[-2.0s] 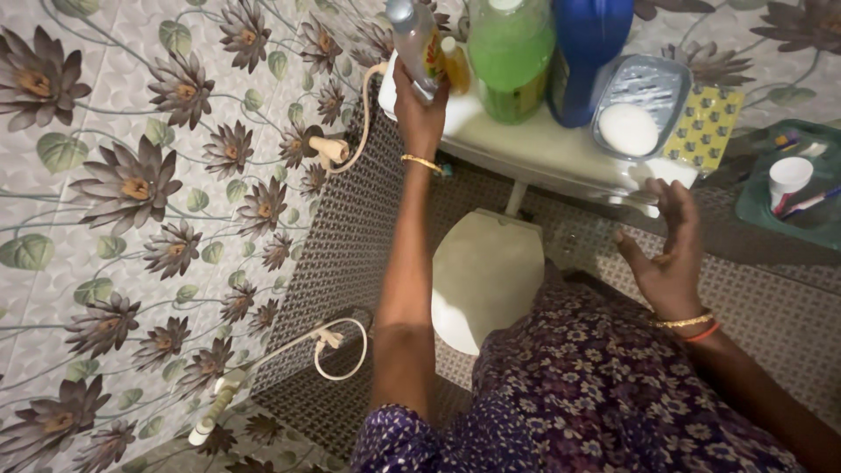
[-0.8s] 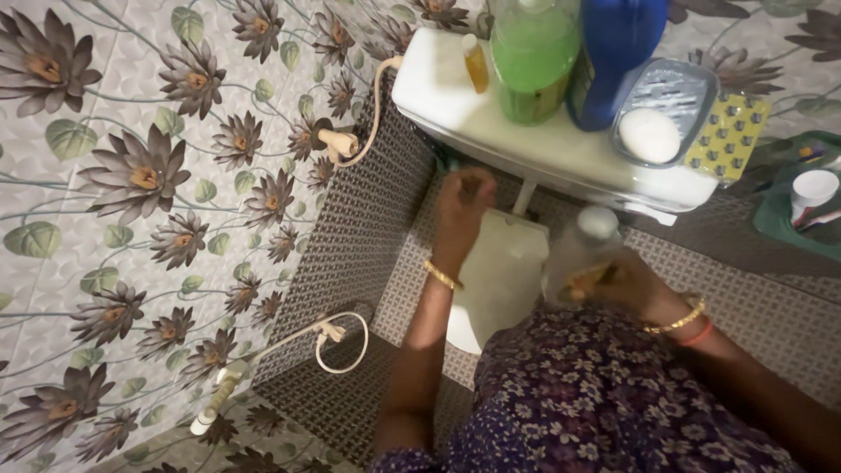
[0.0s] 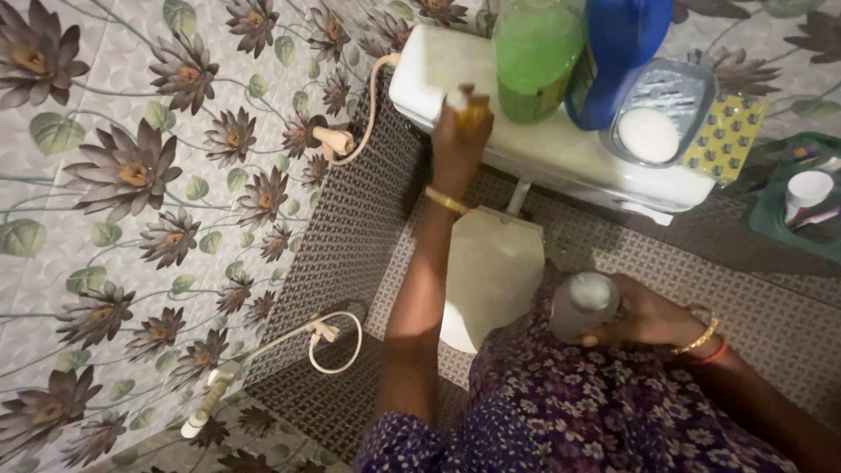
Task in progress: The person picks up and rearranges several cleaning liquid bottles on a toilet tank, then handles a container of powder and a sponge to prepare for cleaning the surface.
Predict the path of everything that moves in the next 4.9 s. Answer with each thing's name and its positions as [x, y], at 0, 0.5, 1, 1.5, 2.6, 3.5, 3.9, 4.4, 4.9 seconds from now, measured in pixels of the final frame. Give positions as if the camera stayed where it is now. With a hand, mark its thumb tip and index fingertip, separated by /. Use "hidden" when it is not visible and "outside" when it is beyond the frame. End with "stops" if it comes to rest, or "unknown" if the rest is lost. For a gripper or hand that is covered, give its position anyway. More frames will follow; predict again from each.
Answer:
clear bottle with grey cap: [582, 306] [578, 308] [581, 295] [578, 268] [430, 64] [427, 48] stops
small amber bottle with white cap: [467, 110] [480, 234] [423, 45] [427, 49] hidden hidden hidden hidden hidden
large bottle of green liquid: [536, 58] [536, 58] [536, 58] [536, 58] [536, 58] [530, 69] [485, 52] [484, 40] [484, 40]
left hand: [492, 116]/[474, 92] [497, 249]/[492, 222] [442, 52]/[412, 30] [452, 111]/[418, 89] [448, 80]/[412, 65] [561, 120]/[489, 74] [517, 108]/[442, 66] [504, 110]/[446, 90] [610, 108]/[538, 63]
right hand: [587, 346]/[565, 294] [587, 352]/[556, 300] [580, 338]/[559, 286] [575, 306]/[570, 261] [530, 272]/[550, 207] [535, 267]/[555, 205] [535, 271]/[556, 207] [541, 267]/[563, 205] [567, 267]/[592, 208]

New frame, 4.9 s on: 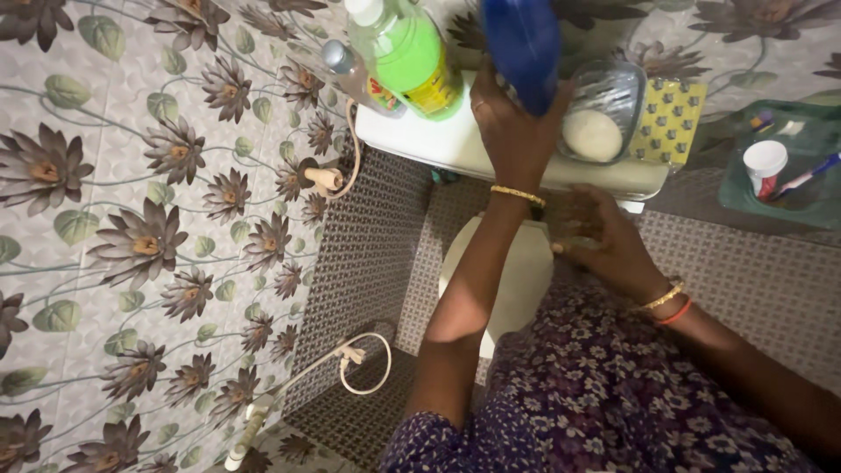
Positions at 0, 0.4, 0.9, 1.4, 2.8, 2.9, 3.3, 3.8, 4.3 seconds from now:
blue cleaner bottle: [523, 46] [481, 46] [492, 47] [501, 53] stops
plastic soap dish with white soap: [602, 112] [602, 112] [602, 112] [622, 112] [564, 86] [564, 86] [564, 86] [564, 86] [568, 93]
yellow patterned scrub sponge: [668, 121] [668, 121] [668, 121] [668, 121] [640, 108] [634, 101] [643, 92] [635, 97] [658, 107]
left hand: [569, 87]/[489, 57] [520, 85]/[450, 66] [519, 89]/[447, 71] [575, 139]/[557, 121] [534, 172]/[517, 148] [537, 174]/[519, 147] [519, 179]/[499, 151] [528, 165]/[508, 136] [534, 124]/[524, 120]
right hand: [558, 250]/[573, 188] [560, 250]/[576, 185] [571, 248]/[585, 185] [638, 234]/[661, 185] [603, 161]/[637, 118] [597, 154]/[632, 110] [600, 162]/[643, 103] [593, 144]/[615, 92] [608, 164]/[637, 118]

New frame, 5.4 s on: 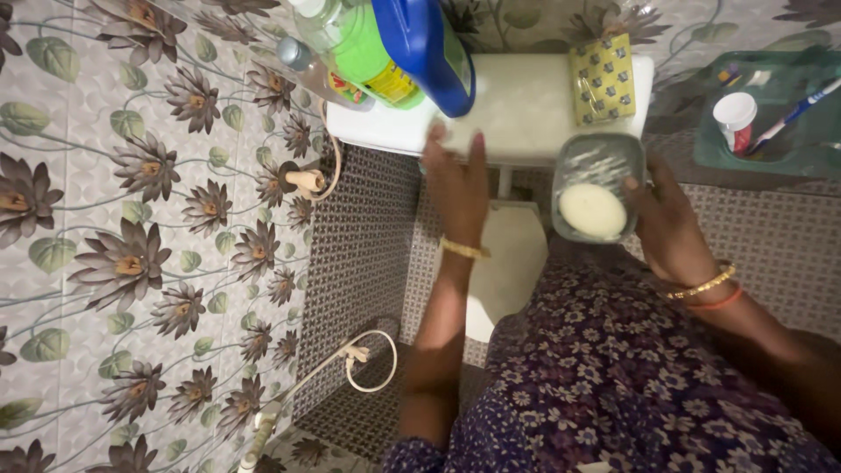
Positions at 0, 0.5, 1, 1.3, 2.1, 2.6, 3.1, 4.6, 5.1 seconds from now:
large bottle of green liquid: [363, 50] [363, 50] [363, 50] [363, 50] [367, 43] [439, 68] [461, 79] stops
blue cleaner bottle: [424, 50] [432, 42] [537, 47] [545, 50] [554, 67] stops
plastic soap dish with white soap: [598, 188] [644, 189] [652, 188] [653, 187] [652, 188] [641, 192] [649, 196] [639, 196] [636, 200]
left hand: [484, 136]/[449, 129] [475, 76]/[423, 82] [559, 103]/[513, 95] [565, 112]/[504, 88] [423, 55]/[345, 80] [496, 94]/[434, 88] [458, 116]/[405, 92] [399, 112]/[360, 91] [346, 80]/[316, 72]
right hand: [629, 181]/[626, 151] [674, 188]/[672, 158] [681, 188]/[684, 156] [682, 190]/[687, 156] [681, 190]/[683, 159] [674, 190]/[674, 164] [683, 192]/[684, 168] [674, 193]/[677, 164] [671, 197]/[672, 165]

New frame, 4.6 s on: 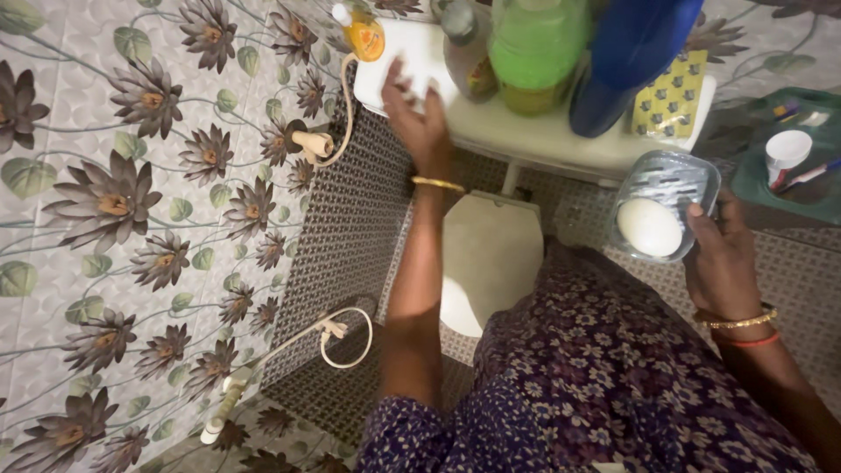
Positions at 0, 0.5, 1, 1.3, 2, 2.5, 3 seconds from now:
clear bottle with grey cap: [467, 53] [467, 53] [467, 53] [467, 53] [467, 53] [467, 53] [409, 46]
small amber bottle with white cap: [363, 35] [364, 42] [433, 73] [437, 71] [373, 37] [368, 43] [368, 43]
plastic soap dish with white soap: [662, 206] [659, 210] [660, 207] [662, 207] [649, 214] stops
left hand: [434, 89]/[398, 61] [380, 49]/[351, 36] [449, 86]/[420, 57] [450, 86]/[425, 59] [390, 48]/[363, 33] [485, 105]/[438, 54] [443, 60]/[408, 52]
right hand: [693, 209]/[698, 182] [689, 213]/[694, 183] [689, 210]/[692, 181] [692, 210]/[694, 183] [681, 213]/[683, 184] stops

